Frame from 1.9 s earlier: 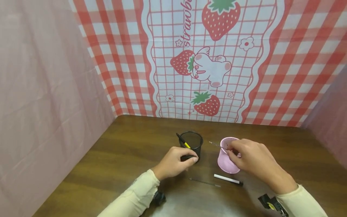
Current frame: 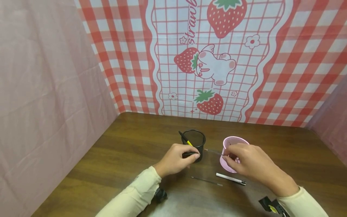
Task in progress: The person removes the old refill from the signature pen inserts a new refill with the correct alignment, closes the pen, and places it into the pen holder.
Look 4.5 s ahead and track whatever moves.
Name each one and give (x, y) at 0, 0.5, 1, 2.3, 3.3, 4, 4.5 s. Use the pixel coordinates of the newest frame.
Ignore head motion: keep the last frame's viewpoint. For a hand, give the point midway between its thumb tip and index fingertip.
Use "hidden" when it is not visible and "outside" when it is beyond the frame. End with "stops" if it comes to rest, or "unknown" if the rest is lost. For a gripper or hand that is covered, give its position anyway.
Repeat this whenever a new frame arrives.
thin pen refill: (218, 153) (217, 156) (216, 157) (216, 156) (214, 157) stops
right hand: (227, 158) (226, 160) (224, 160) (226, 159) (222, 161) stops

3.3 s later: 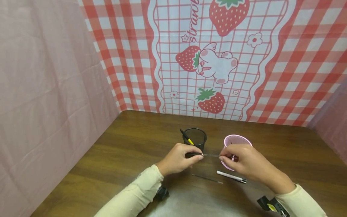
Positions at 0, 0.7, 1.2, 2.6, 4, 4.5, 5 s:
thin pen refill: (215, 156) (215, 157) (214, 157) (211, 159) (209, 158) (209, 159) (209, 161)
left hand: (206, 156) (206, 156) (206, 156) (208, 158) (209, 158) (210, 161) (210, 162)
right hand: (223, 159) (223, 160) (223, 160) (218, 162) (215, 161) (214, 162) (212, 165)

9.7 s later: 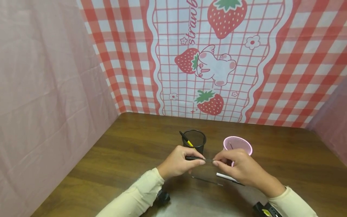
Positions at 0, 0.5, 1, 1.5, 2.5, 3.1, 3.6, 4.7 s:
white pen barrel with black end: (229, 178) (229, 178) (229, 178) (229, 178) (229, 178) (229, 178) (229, 178) (222, 175)
right hand: (218, 164) (216, 164) (215, 163) (216, 164) (221, 164) (220, 170) (224, 176) (231, 181)

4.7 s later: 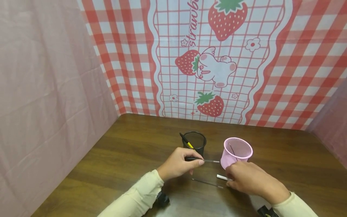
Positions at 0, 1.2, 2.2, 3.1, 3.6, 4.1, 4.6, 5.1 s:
black pen front section: (193, 159) (193, 158) (191, 156) (190, 155) stops
thin pen refill: (210, 161) (209, 160) (207, 158) (206, 156) stops
white pen barrel with black end: (224, 178) (226, 181) (223, 173) (222, 167) (223, 165) (223, 162) (225, 158) (227, 156)
left hand: (207, 162) (206, 161) (204, 159) (203, 157) stops
right hand: (232, 183) (235, 182) (231, 175) (230, 170) (229, 168) (228, 165) (230, 162) (231, 160)

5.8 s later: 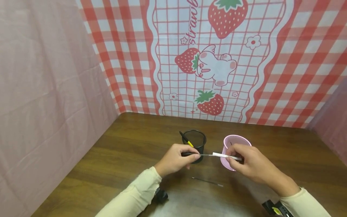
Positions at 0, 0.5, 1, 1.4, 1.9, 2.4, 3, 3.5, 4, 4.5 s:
black pen front section: (189, 154) (189, 153) (189, 154) (191, 155) (192, 156) (194, 157) (195, 158) stops
white pen barrel with black end: (226, 156) (228, 155) (227, 156) (226, 157) (224, 158) (223, 158) (222, 158) (220, 160) stops
left hand: (203, 156) (202, 155) (203, 156) (204, 158) (205, 159) (208, 160) (208, 161) stops
right hand: (229, 158) (231, 157) (230, 158) (228, 159) (225, 160) (226, 161) (224, 160) (222, 161) stops

